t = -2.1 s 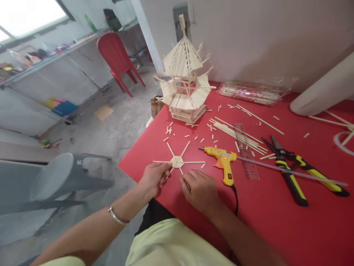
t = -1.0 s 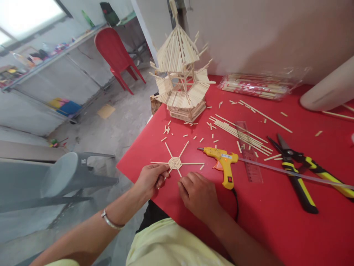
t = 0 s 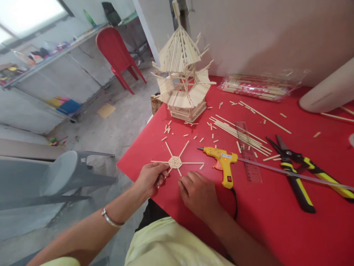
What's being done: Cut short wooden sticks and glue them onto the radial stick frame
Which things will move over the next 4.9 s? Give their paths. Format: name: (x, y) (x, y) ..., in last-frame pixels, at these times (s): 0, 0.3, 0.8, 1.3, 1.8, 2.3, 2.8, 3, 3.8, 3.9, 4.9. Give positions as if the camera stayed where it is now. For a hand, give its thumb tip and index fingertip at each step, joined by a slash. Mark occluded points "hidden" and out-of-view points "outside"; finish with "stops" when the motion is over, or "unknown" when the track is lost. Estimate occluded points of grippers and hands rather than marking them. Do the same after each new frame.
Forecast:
six-spoke radial stick frame: (175, 163) (175, 162) (175, 162) (175, 163) (175, 163) (175, 163) (171, 163) (168, 164) (172, 162) (173, 162) (167, 165)
left hand: (170, 164)/(168, 169) (170, 164)/(168, 170) (170, 164)/(167, 169) (167, 168)/(164, 169) (162, 165)/(162, 171) (160, 164)/(161, 172) (157, 167)/(153, 173) (158, 169)/(155, 175) (161, 173)/(157, 178) (158, 171)/(158, 176) (156, 165)/(156, 170)
right hand: (181, 181)/(184, 187) (182, 181)/(184, 187) (182, 181)/(184, 187) (182, 181)/(184, 187) (182, 181)/(184, 186) (181, 182)/(182, 186) (181, 183)/(178, 179) (177, 184)/(175, 180) (183, 185)/(186, 183) (183, 187)/(186, 187) (204, 142)/(202, 143)

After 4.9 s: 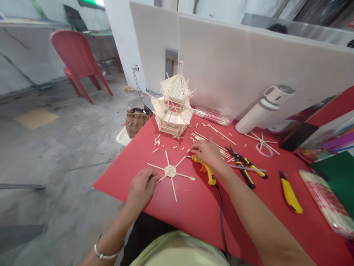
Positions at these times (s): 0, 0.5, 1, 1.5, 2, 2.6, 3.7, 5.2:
short wooden stick piece: hidden (183, 149) (179, 174) (173, 180) (161, 172) (164, 180) (171, 179) (170, 181)
left hand: (158, 174)/(156, 180) (152, 173)/(147, 179) (147, 168)/(145, 176) (148, 171)/(149, 177) (160, 180)/(162, 177) (164, 179)/(162, 183) (172, 173)/(167, 184) (168, 178)/(169, 181)
right hand: (194, 151)/(192, 153) (190, 148)/(190, 151) (182, 175)/(178, 176) (175, 182)/(173, 185) (165, 172)/(161, 172) (171, 184)/(165, 184) (179, 199)/(176, 199) (179, 200)/(175, 197)

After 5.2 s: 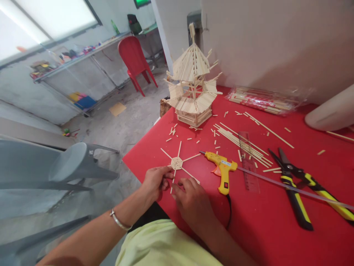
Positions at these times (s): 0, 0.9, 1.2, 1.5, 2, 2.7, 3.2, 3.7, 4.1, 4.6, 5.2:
yellow hot glue gun: (223, 164) (223, 164) (223, 164) (223, 164) (223, 164) (223, 164) (223, 164) (223, 164) (223, 164) (223, 165) (233, 164)
short wooden stick piece: (173, 171) (168, 183) (163, 178) (161, 178) (161, 174) (163, 173) (155, 173) (152, 175) (156, 170) (160, 173) (163, 174)
left hand: (171, 168)/(172, 171) (164, 175)/(167, 177) (159, 178)/(166, 178) (155, 180)/(164, 178) (153, 179)/(161, 178) (152, 181)/(160, 178) (151, 175)/(157, 180) (152, 176)/(153, 182) (155, 171)/(159, 175) (158, 174)/(161, 178) (163, 171)/(163, 176)
right hand: (175, 192)/(172, 187) (167, 197)/(164, 198) (162, 190)/(161, 189) (160, 188)/(159, 187) (160, 183)/(160, 184) (165, 178)/(167, 181) (160, 177)/(161, 182) (154, 181)/(151, 180) (204, 175)/(208, 170) (218, 178)/(223, 176) (214, 181)/(224, 177)

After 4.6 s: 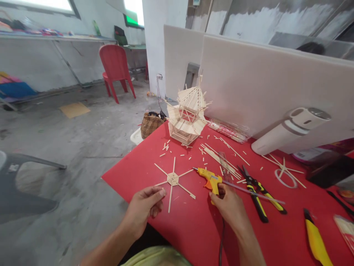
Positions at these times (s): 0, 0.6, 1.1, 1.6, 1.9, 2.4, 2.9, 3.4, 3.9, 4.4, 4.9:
yellow hot glue gun: (212, 180) (226, 177) (207, 179) (199, 180) (192, 178) (190, 173) (185, 170) stops
short wooden stick piece: (164, 190) (166, 191) (167, 189) (167, 188) (166, 189) (161, 177) (166, 183) stops
left hand: (165, 190)/(162, 196) (169, 187)/(165, 193) (169, 189)/(165, 194) (170, 191)/(165, 195) (169, 190)/(164, 195) (165, 177)/(159, 182) (169, 185)/(163, 191) stops
right hand: (212, 191)/(214, 189) (218, 192)/(222, 188) (201, 191)/(213, 188) (200, 192)/(206, 187) (197, 189)/(201, 182) (196, 184)/(197, 175) (192, 179)/(193, 171) (192, 178)/(191, 171) (192, 178)/(192, 171) (195, 179)/(194, 172) (193, 177)/(192, 170)

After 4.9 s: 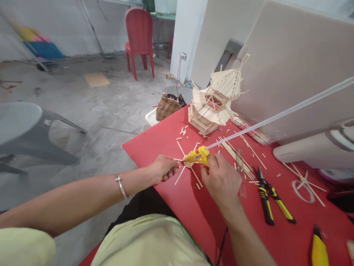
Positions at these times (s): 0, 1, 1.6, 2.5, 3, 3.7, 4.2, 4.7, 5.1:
six-spoke radial stick frame: (188, 161) (190, 160) (192, 159) (194, 159) stops
yellow hot glue gun: (200, 156) (229, 168) (227, 169) stops
short wooden stick piece: (180, 163) (184, 162) (184, 161) (188, 160) stops
left hand: (181, 165)/(176, 168) (184, 162)/(179, 167) (184, 161)/(179, 167) (189, 160)/(183, 166) (192, 158)/(186, 165) (191, 160)/(186, 165) stops
right hand: (209, 163)/(209, 157) (229, 178)/(230, 177) (205, 172)/(202, 168) (200, 172)/(197, 173) stops

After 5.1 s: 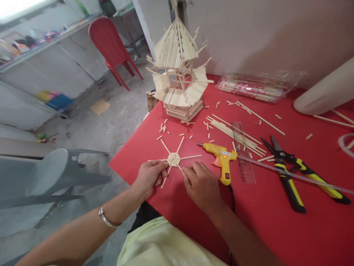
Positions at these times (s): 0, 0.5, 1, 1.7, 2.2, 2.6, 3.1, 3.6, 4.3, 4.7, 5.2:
six-spoke radial stick frame: (174, 159) (174, 159) (174, 159) (173, 160) (171, 160) (170, 162) (158, 165) (162, 164) stops
left hand: (170, 163)/(167, 168) (169, 163)/(167, 168) (168, 163)/(166, 168) (164, 171)/(156, 177) (146, 169)/(148, 173) (139, 171)/(138, 183) (150, 168)/(147, 176) (156, 164)/(155, 169) stops
right hand: (184, 171)/(183, 173) (185, 172)/(183, 172) (184, 172)/(184, 173) (185, 171)/(184, 174) (181, 177)/(186, 178) (180, 177)/(182, 180) (167, 183)/(171, 184) (170, 184)/(168, 180) stops

